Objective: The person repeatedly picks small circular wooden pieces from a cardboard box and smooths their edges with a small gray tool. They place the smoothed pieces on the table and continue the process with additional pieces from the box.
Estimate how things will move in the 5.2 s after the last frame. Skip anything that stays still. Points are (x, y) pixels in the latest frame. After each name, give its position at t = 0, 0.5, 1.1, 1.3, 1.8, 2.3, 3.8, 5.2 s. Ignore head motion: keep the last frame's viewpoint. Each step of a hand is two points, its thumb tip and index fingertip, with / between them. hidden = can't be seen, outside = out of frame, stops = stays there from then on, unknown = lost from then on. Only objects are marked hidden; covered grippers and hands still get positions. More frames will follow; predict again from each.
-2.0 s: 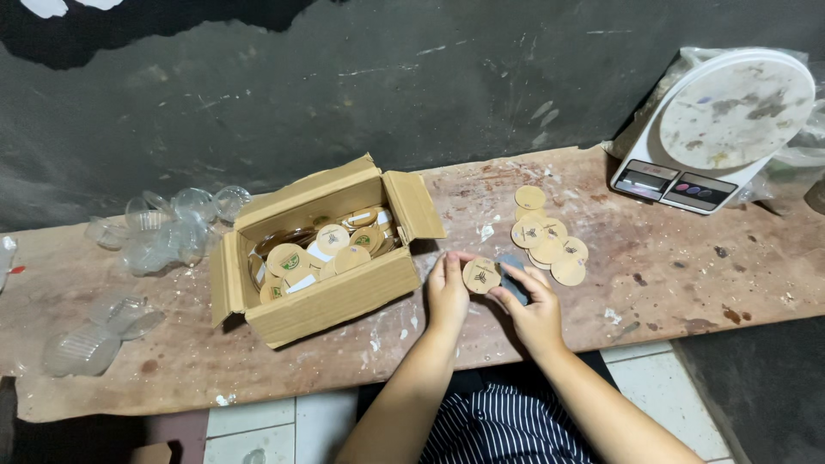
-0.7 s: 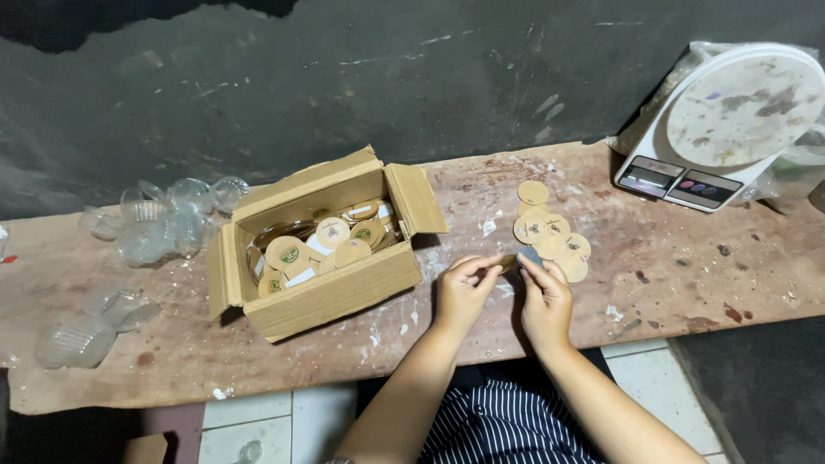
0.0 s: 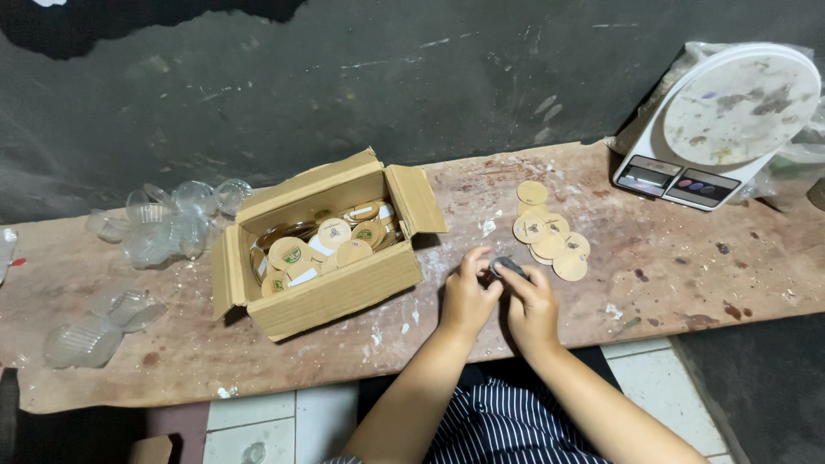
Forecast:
small gray sanding tool: (505, 267) (499, 270) (532, 252) (528, 243) (519, 223) (533, 194) (565, 196) (499, 248)
printed wooden disc: (490, 275) (487, 275) (510, 260) (531, 232) hidden hidden (521, 222) (521, 222)
printed wooden disc: (334, 233) (334, 233) (334, 233) (334, 233) (334, 233) (334, 233) (329, 207) (477, 242)
left hand: (494, 276)/(486, 249) (494, 276)/(484, 248) (491, 262)/(475, 246) (480, 260)/(475, 251) (477, 264)/(475, 258) (483, 264)/(482, 259) (328, 209)/(315, 198) (486, 244)/(474, 227)
right hand: (514, 281)/(495, 268) (511, 283)/(493, 270) (523, 262)/(522, 249) (543, 234)/(549, 225) (506, 251)/(515, 220) (519, 222)/(532, 192) (552, 212)/(563, 194) (515, 255)/(502, 251)

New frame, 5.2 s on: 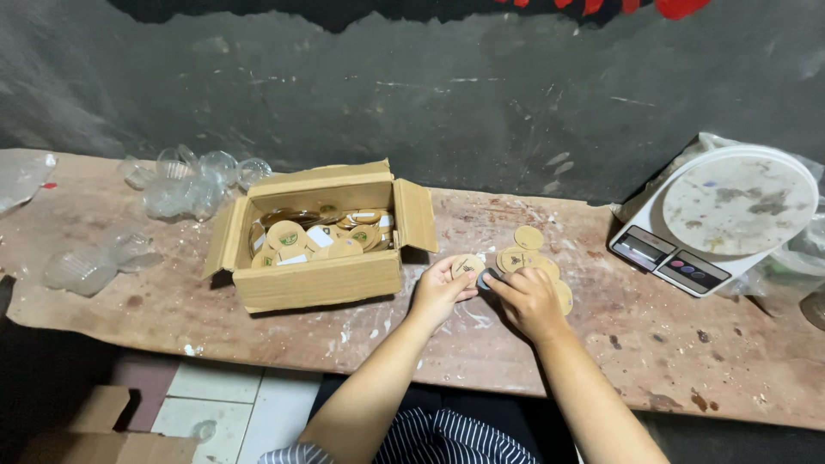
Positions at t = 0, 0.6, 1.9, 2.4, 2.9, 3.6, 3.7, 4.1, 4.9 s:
small gray sanding tool: (486, 278) (489, 277) (489, 279) (482, 283) (491, 277) (495, 275) (495, 274) (521, 261) (479, 287)
printed wooden disc: (468, 269) (469, 271) (468, 272) (468, 272) (474, 279) (478, 286) (479, 287) (478, 282) (466, 267)
left hand: (476, 272)/(469, 255) (476, 274)/(469, 257) (473, 276)/(468, 258) (474, 275)/(468, 257) (480, 283)/(477, 262) (483, 291)/(484, 268) (484, 292)/(483, 268) (479, 291)/(465, 267) (466, 273)/(456, 252)
right hand: (499, 289)/(488, 282) (504, 285)/(490, 281) (502, 286)/(488, 281) (496, 290)/(483, 285) (502, 285)/(490, 280) (497, 285)/(491, 279) (497, 284)/(491, 278) (516, 271)/(512, 262) (494, 293)/(479, 287)

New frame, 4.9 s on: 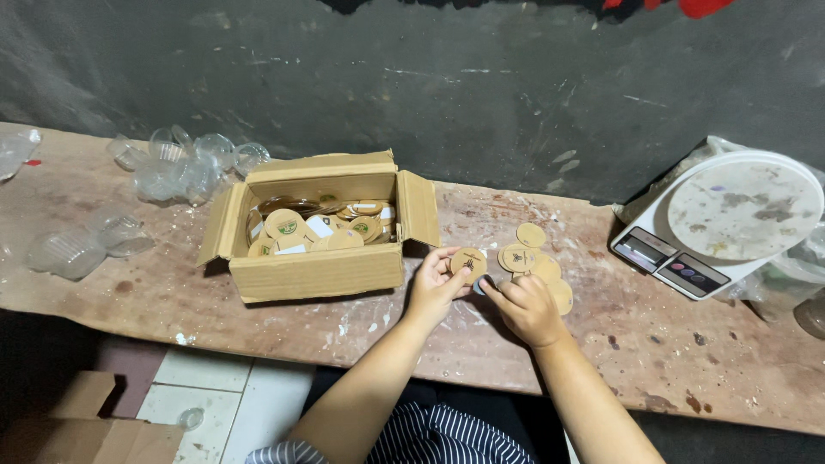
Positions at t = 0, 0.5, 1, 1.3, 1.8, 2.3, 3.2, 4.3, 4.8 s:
small gray sanding tool: (482, 285) (490, 281) (500, 274) (499, 271) (508, 268) (494, 275) (485, 283) (504, 272) (487, 281)
printed wooden disc: (468, 264) (469, 269) (477, 276) (479, 276) (486, 281) (472, 275) (465, 269) (475, 272) (478, 265)
left hand: (469, 270)/(459, 249) (468, 270)/(464, 250) (478, 278)/(474, 255) (479, 280)/(478, 256) (484, 286)/(469, 244) (473, 273)/(465, 254) (467, 266)/(463, 251) (475, 273)/(463, 246) (476, 268)/(473, 256)
right hand: (497, 292)/(483, 285) (503, 290)/(488, 281) (513, 283)/(498, 274) (513, 280)/(497, 272) (511, 278)/(503, 270) (504, 285)/(494, 277) (499, 292)/(484, 285) (506, 284)/(496, 274) (496, 292)/(486, 282)

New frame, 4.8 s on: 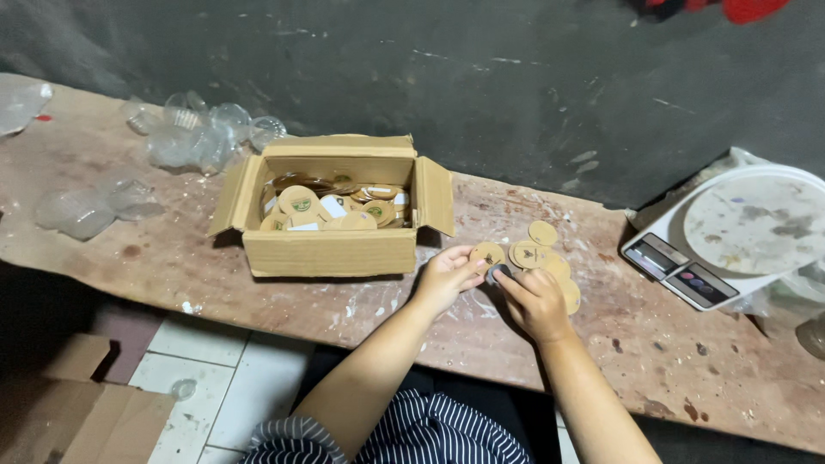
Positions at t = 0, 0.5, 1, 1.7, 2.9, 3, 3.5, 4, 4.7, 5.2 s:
small gray sanding tool: (496, 275) (532, 258) (493, 272) (521, 260) (495, 276) (498, 275) (504, 266) stops
printed wooden disc: (487, 258) (478, 267) (480, 267) (482, 268) (477, 263) (478, 264) (481, 271) (485, 274) (489, 282) (484, 276)
left hand: (485, 261)/(482, 249) (479, 263)/(479, 251) (483, 265)/(486, 252) (477, 262)/(481, 251) (476, 259)/(478, 248) (476, 260)/(479, 248) (483, 265)/(488, 256) (485, 269)/(491, 259) (492, 278)/(498, 265) (485, 269)/(492, 258)
right hand: (504, 285)/(495, 275) (526, 268)/(524, 258) (507, 283)/(495, 276) (519, 271)/(513, 265) (507, 284)/(494, 278) (509, 284)/(496, 276) (514, 277)/(501, 270) stops

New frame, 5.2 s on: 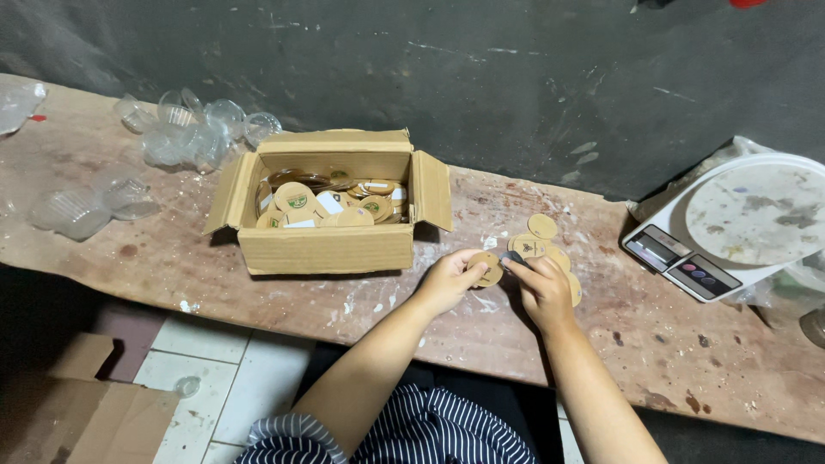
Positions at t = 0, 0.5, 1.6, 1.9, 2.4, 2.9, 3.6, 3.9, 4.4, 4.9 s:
small gray sanding tool: (512, 260) (503, 266) (503, 266) (505, 261) (529, 251) (503, 264) (498, 267) (496, 268) (505, 260) (505, 259)
printed wooden disc: (485, 269) (475, 268) (480, 275) (483, 278) (481, 273) (480, 272) (483, 284) (486, 288) (476, 269) (489, 268)
left hand: (486, 263)/(493, 251) (487, 261)/(476, 248) (492, 275)/(470, 254) (497, 280)/(473, 251) (492, 272)/(468, 250) (494, 268)/(476, 253) (498, 285)/(465, 222) (496, 288)/(474, 228) (489, 264)/(472, 240) (498, 279)/(489, 259)
right hand: (518, 269)/(507, 265) (516, 274)/(500, 268) (518, 275)/(497, 269) (521, 269)/(501, 263) (529, 262)/(521, 253) (516, 271)/(499, 265) (513, 272)/(496, 270) (511, 273)/(493, 271) (510, 271)/(502, 266) (503, 272)/(499, 268)

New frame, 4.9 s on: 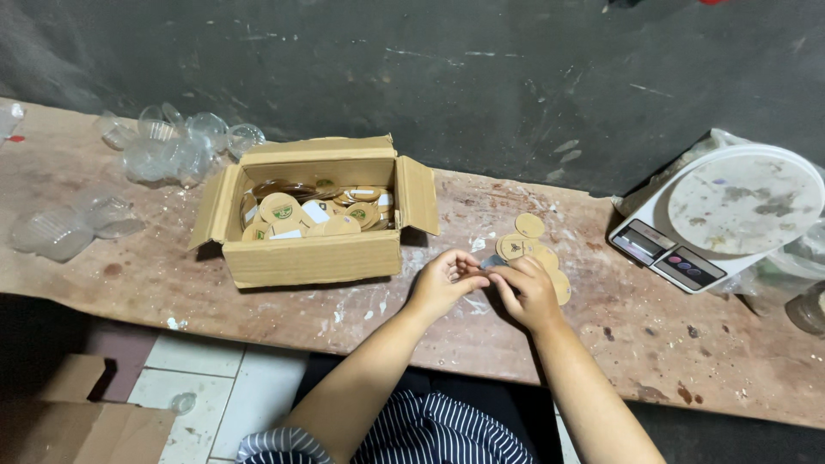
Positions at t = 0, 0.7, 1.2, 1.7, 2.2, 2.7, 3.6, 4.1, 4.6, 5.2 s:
small gray sanding tool: (492, 262) (570, 240) (505, 235) (479, 246) hidden hidden (419, 223) (484, 277) (459, 284) (446, 290)
printed wooden disc: (478, 271) (518, 243) stops
plain wooden disc: hidden hidden hidden hidden hidden hidden (311, 187) (430, 289) (436, 276) (431, 274)
right hand: (491, 274)/(488, 270) (574, 245)/(565, 246) (504, 246)/(498, 240) (476, 258)/(473, 253) (411, 199)/(420, 196) (178, 123)/(182, 134) (421, 231)/(415, 231) (470, 277)/(476, 263) (458, 295)/(451, 286) (457, 307)/(445, 294)

